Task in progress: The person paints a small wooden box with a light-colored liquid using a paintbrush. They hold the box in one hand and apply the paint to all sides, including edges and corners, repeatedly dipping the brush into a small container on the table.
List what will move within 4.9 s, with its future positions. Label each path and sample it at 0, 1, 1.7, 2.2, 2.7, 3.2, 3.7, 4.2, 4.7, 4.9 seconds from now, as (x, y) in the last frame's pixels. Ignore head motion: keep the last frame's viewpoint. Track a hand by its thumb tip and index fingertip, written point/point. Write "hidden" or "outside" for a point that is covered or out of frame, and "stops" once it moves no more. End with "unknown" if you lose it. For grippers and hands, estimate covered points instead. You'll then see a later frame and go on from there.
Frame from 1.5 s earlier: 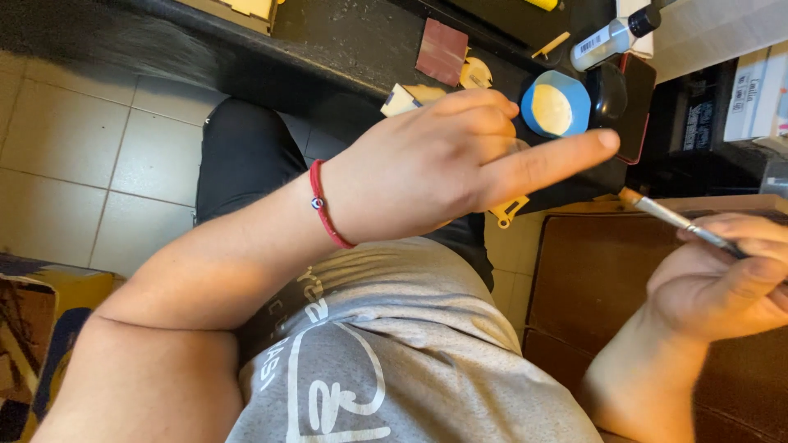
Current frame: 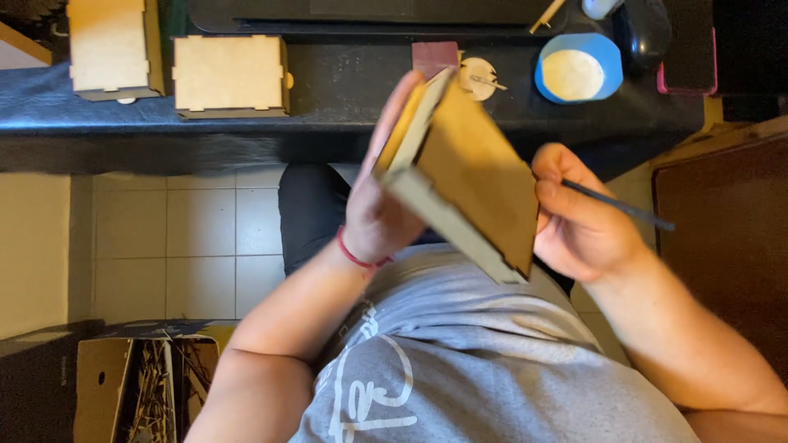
small laser-cut wooden box: (465, 178) (408, 148) (433, 157) (437, 147) (499, 118) (484, 124) (504, 135) (495, 145) (505, 151) (505, 154)
black-handled paintbrush: (579, 188) hidden (666, 108) (663, 74) (646, 98) (657, 91) (655, 117) (627, 206) (621, 215) (644, 197)
left hand: (387, 173)/(417, 88) (339, 168)/(455, 141) (423, 190)/(444, 144) (415, 181)/(462, 142) (477, 140)/(527, 123) (449, 138)/(504, 124) (449, 137)/(531, 133) (441, 165)/(503, 139) (449, 176)/(509, 151) (450, 177)/(507, 155)
right hand: (542, 190)/(552, 184) (699, 143)/(696, 116) (650, 103)/(655, 92) (621, 74)/(620, 67) (607, 91)/(608, 87) (639, 83)/(641, 82) (618, 108)/(628, 102) (591, 184)/(599, 185) (570, 188)/(582, 194) (583, 186)/(597, 181)

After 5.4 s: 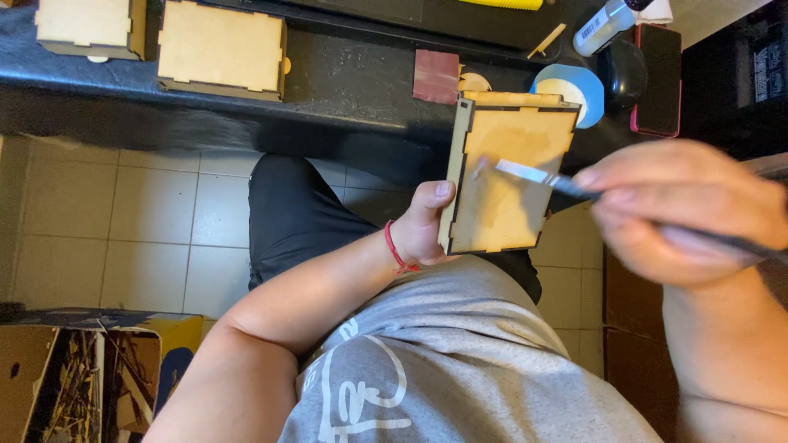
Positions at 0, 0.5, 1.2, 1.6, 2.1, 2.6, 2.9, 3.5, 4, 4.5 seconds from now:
small laser-cut wooden box: (508, 175) (513, 175) (503, 176) (498, 175) (503, 176) (494, 175) (491, 177) (491, 169) (494, 174) (497, 178)
black-handled paintbrush: (646, 213) (644, 199) (640, 232) (628, 237) (637, 235) (672, 244) (673, 216) (705, 216) (731, 156) (735, 149)
left hand: (451, 187)/(503, 180) (457, 190)/(513, 182) (464, 205)/(513, 175) (468, 208)/(511, 174) (476, 213)/(508, 173) (463, 211)/(506, 177) (460, 213)/(502, 174) (437, 184)/(530, 166) (431, 172)/(537, 167) (432, 174)/(536, 176)
right hand: (596, 189)/(610, 192) (588, 186)/(604, 183) (609, 202)/(614, 200) (604, 199)/(605, 214) (628, 209)/(623, 218) (642, 201)/(637, 215) (647, 168)/(628, 188) (695, 189)/(686, 199) (713, 150)/(704, 143) (738, 143)/(719, 138)

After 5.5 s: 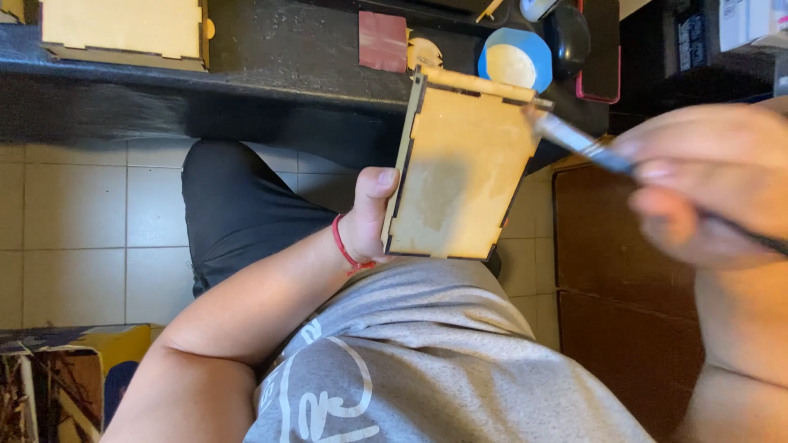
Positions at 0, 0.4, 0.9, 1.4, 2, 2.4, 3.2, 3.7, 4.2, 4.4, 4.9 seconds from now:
small laser-cut wooden box: (462, 166) (462, 168) (465, 170) (471, 173) (466, 161) (471, 165) (478, 164) (471, 157) (472, 147) (474, 144) (461, 135)
black-handled paintbrush: (680, 201) (655, 214) (656, 216) (628, 208) (596, 247) (598, 224) (609, 182) (579, 255) (566, 274) (559, 263) (567, 257)
left hand: (393, 172)/(478, 172) (395, 173)/(461, 169) (405, 175)/(473, 177) (407, 177)/(474, 179) (411, 167)/(477, 165) (409, 171)/(468, 179) (421, 174)/(485, 180) (416, 163)/(484, 161) (417, 153)/(481, 156) (417, 151)/(482, 157) (406, 145)/(472, 138)
right hand: (636, 217)/(643, 193) (612, 218)/(614, 203) (631, 213)/(629, 200) (604, 213)/(600, 191) (574, 256)/(577, 233) (562, 223)/(557, 210) (587, 185)/(578, 166) (529, 266)/(529, 251) (532, 278)/(522, 255) (516, 273)/(520, 255) (529, 260)/(531, 246)

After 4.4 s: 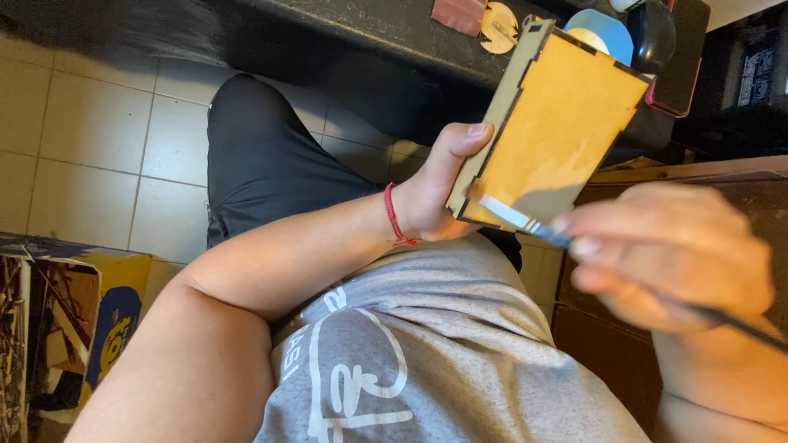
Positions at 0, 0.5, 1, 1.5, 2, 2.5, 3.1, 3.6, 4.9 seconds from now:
small laser-cut wooden box: (549, 130) (540, 117) (506, 105) (490, 99) (469, 94) (475, 95) (511, 93) (517, 99) (518, 114)
black-handled paintbrush: (634, 273) (641, 269) (656, 267) (634, 319) (667, 252) (645, 289) (742, 191) (759, 191) (761, 246)
left hand: (485, 126)/(553, 146) (476, 117)/(550, 123) (447, 127)/(517, 122) (449, 145)/(488, 98) (425, 143)/(473, 98) (430, 148)/(479, 107) (427, 98)/(557, 79) (431, 105)/(525, 85) (432, 101)/(545, 105)
right hand: (582, 274)/(587, 256) (595, 264)/(598, 250) (625, 244)/(620, 240) (577, 279)/(583, 267) (637, 232)/(628, 217) (613, 247)/(606, 239) (739, 195)/(749, 176) (769, 190)/(753, 196) (705, 255)/(725, 222)

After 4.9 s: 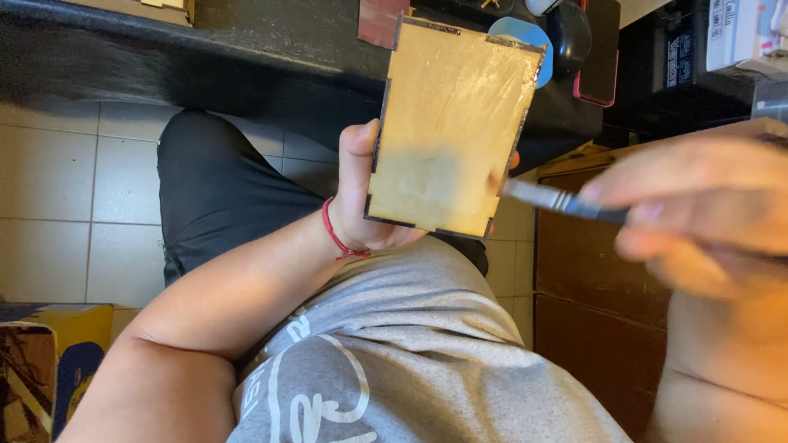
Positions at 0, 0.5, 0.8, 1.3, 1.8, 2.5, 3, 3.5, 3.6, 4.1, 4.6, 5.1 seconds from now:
small laser-cut wooden box: (454, 127) (420, 113) (396, 108) (403, 101) (408, 104) (461, 109) (473, 108) (475, 111) (475, 110) (479, 111) stops
black-handled paintbrush: (671, 225) (745, 105) (638, 53) (614, 75) (607, 83) (640, 98) (631, 207) (649, 183) (639, 224) (632, 232) (612, 257) (606, 236)
left hand: (373, 124)/(479, 116) (364, 127)/(428, 108) (354, 138)/(406, 103) (366, 132)/(408, 97) (374, 130)/(415, 100) (415, 106)/(484, 102) (410, 104)/(489, 104) (411, 104)/(489, 103) (412, 104)/(484, 110) (415, 103)/(485, 117) (419, 110)/(480, 125) (424, 112)/(486, 121)
right hand: (629, 239)/(640, 208) (714, 133)/(701, 120) (597, 49)/(602, 50) (580, 64)/(583, 67) (574, 69)/(577, 74) (649, 85)/(632, 93) (593, 199)/(602, 190) (616, 183)/(633, 175) (597, 225)/(608, 214) (585, 217)/(596, 207) (592, 258)/(577, 234) (571, 218)/(596, 212)

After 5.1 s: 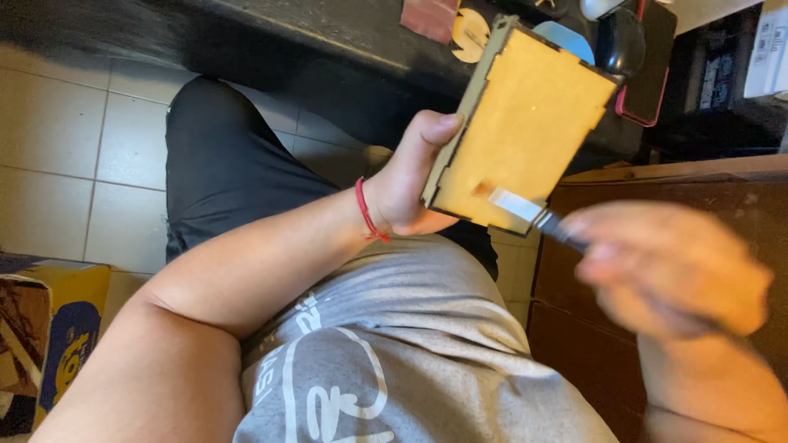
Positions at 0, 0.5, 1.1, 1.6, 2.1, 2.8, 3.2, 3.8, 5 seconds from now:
small laser-cut wooden box: (521, 126) (520, 116) (518, 110) (496, 97) (474, 91) (475, 90) (479, 89) (478, 88) (493, 73)
black-handled paintbrush: (640, 278) (664, 229) (595, 305) (598, 304) (633, 293) (671, 274) (660, 276) (653, 263) (666, 319)
left hand: (454, 116)/(520, 133) (456, 115)/(524, 131) (450, 112)/(519, 120) (424, 110)/(494, 99) (419, 125)/(479, 99) (421, 132)/(482, 93) (428, 134)/(485, 84) (428, 136)/(479, 80) (434, 113)/(509, 80)
right hand: (603, 253)/(633, 251) (599, 227)/(615, 221) (556, 267)/(569, 263) (562, 275)/(574, 266) (594, 256)/(601, 251) (633, 245)/(644, 241) (620, 246)/(637, 254) (628, 234)/(643, 229) (622, 271)/(644, 265)

